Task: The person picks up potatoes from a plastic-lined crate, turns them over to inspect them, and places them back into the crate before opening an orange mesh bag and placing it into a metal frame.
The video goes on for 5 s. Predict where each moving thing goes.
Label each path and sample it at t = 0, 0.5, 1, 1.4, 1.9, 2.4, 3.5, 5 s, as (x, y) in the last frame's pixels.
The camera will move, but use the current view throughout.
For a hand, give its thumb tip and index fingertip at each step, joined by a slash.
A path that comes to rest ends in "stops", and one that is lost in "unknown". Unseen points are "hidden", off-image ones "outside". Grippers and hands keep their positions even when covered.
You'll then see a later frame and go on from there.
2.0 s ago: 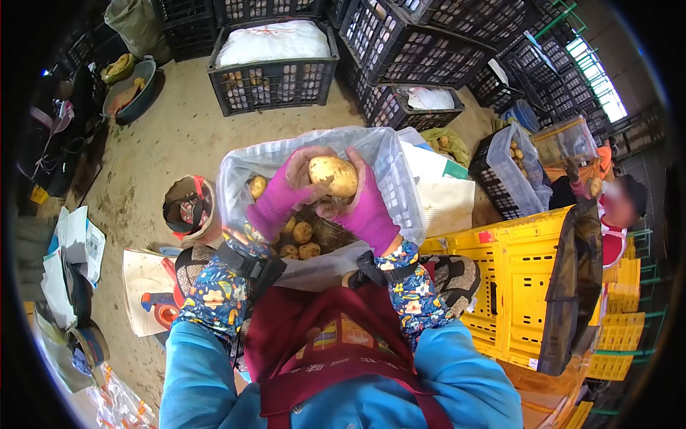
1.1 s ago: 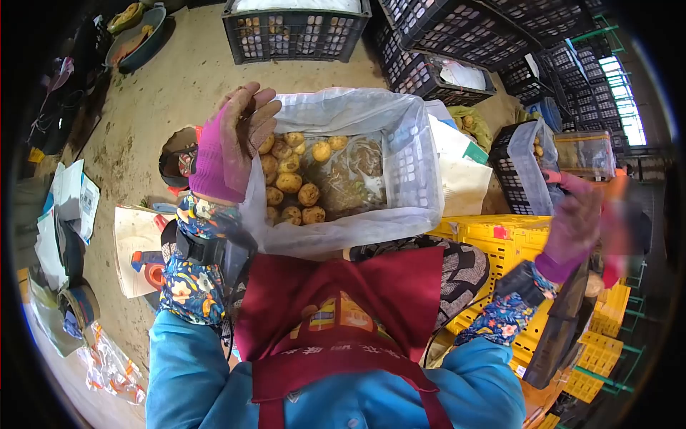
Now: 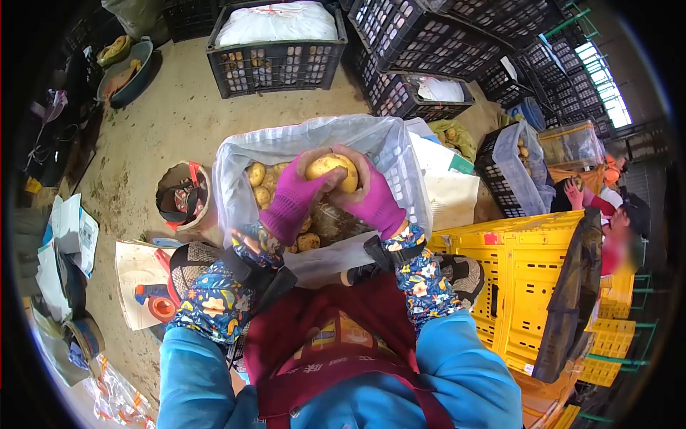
yellow potato: (331, 172) (602, 255) hidden hidden hidden hidden hidden hidden
dirt-spotted yellow potato: (304, 224) (304, 224) (302, 196) (301, 168) (369, 182) (594, 247) hidden hidden
mud-patched yellow potato: (309, 241) (309, 241) (309, 241) (309, 241) (309, 241) (309, 241) (330, 174) (345, 165)
round yellow potato: (290, 246) (290, 246) (290, 246) (290, 246) (290, 246) (290, 246) (301, 168) (322, 179)
left hand: (337, 168)/(332, 153) (232, 134)/(251, 128) (221, 120)/(240, 112) (263, 126)/(262, 119) (358, 179)/(353, 158) (244, 135)/(258, 126) (311, 164)/(302, 138) (338, 190)/(331, 149)
right hand: (328, 193)/(339, 148) (606, 268)/(608, 219) (292, 232)/(291, 218) (305, 190)/(312, 157) (383, 188)/(368, 169) (592, 265)/(588, 211) (314, 200)/(307, 168) (341, 185)/(348, 146)

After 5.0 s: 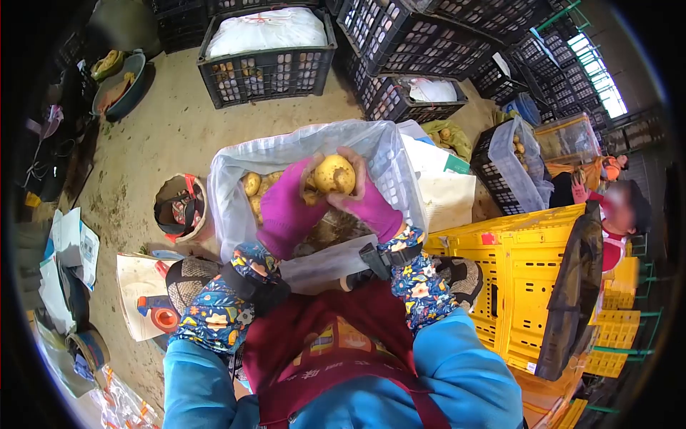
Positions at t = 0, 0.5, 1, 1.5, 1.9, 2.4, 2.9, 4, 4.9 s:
mud-patched yellow potato: (334, 175) (293, 186) (624, 266) hidden hidden hidden hidden hidden hidden
round yellow potato: (312, 190) (331, 224) (607, 290) hidden hidden hidden hidden hidden hidden
speckled yellow potato: hidden hidden (264, 235) (264, 235) (271, 229) (279, 223) (304, 175) (594, 313) hidden
smooth yellow potato: hidden hidden (265, 253) (265, 253) (277, 245) (304, 227) (358, 191) (612, 275) hidden
left hand: (329, 199)/(320, 159) (290, 178)/(289, 154) (223, 139)/(239, 130) (179, 148)/(196, 132) (182, 141)/(199, 129) (208, 139)/(223, 130) (310, 183)/(302, 160) (279, 154)/(290, 142) (198, 132)/(214, 126)
right hand: (332, 195)/(338, 154) (322, 210)/(319, 185) (618, 277)/(619, 244) (418, 161)/(401, 142) (264, 241)/(263, 233) (277, 224)/(283, 220) (351, 185)/(346, 167) (611, 295)/(620, 251) (266, 187)/(264, 180)

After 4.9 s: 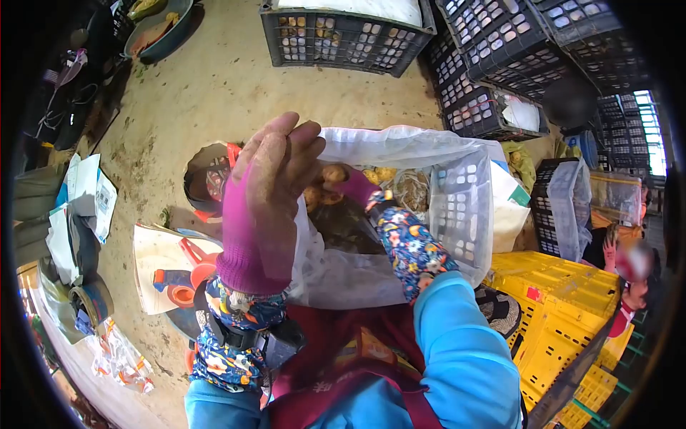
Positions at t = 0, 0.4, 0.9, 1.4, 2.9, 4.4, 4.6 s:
muddy yellow potato: (333, 175) (422, 235) (452, 245) (409, 269) (297, 177) hidden hidden
small muddy potato: (328, 195) (350, 204) (391, 222) (456, 250) hidden hidden hidden
left hand: (272, 138)/(295, 122) (424, 247)/(447, 209) (434, 259)/(443, 223) (435, 251)/(441, 226) (263, 135)/(290, 131) (335, 147)/(350, 133) (273, 150)/(309, 125)
right hand: (329, 184)/(326, 171) (446, 230)/(391, 212) (476, 253)/(461, 220) (438, 254)/(467, 219) (343, 180)/(345, 168) unknown

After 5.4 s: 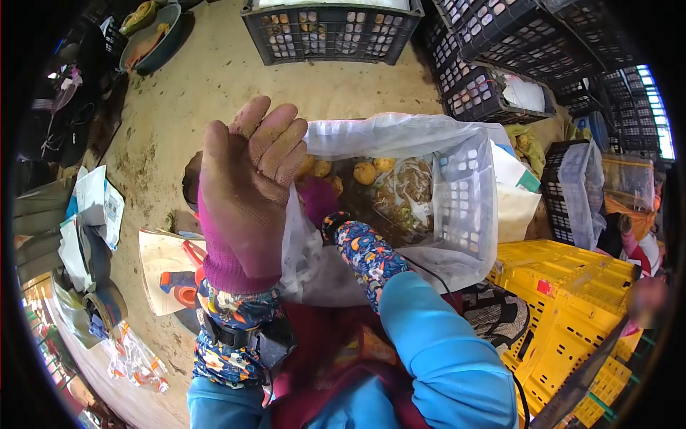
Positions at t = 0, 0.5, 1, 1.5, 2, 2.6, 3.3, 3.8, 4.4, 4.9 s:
large golden potato: hidden (312, 180) (351, 184) (401, 207) (443, 240) (375, 257) (447, 255) hidden hidden hidden
blotchy yellow potato: hidden hidden hidden (409, 262) (397, 278) (449, 229) (443, 315) hidden hidden hidden
brownish potato: hidden hidden hidden hidden hidden hidden hidden (346, 306) (354, 254) (361, 206)
left hand: (207, 128)/(263, 106) (317, 183)/(301, 145) (277, 152)/(291, 141) (426, 257)/(431, 206) (431, 285)/(430, 206) (369, 213)/(401, 190) (414, 222)/(429, 188) (309, 186)/(337, 147) (187, 133)/(241, 106) (375, 223)/(356, 174)
right hand: (300, 200)/(300, 181) (344, 140)/(321, 155) (307, 210)/(310, 194) (439, 180)/(426, 156) (487, 230)/(461, 207) (479, 238)/(462, 198) (475, 290)/(446, 271) (626, 353)/(643, 315) (308, 227)/(312, 220) (384, 175)/(345, 182)

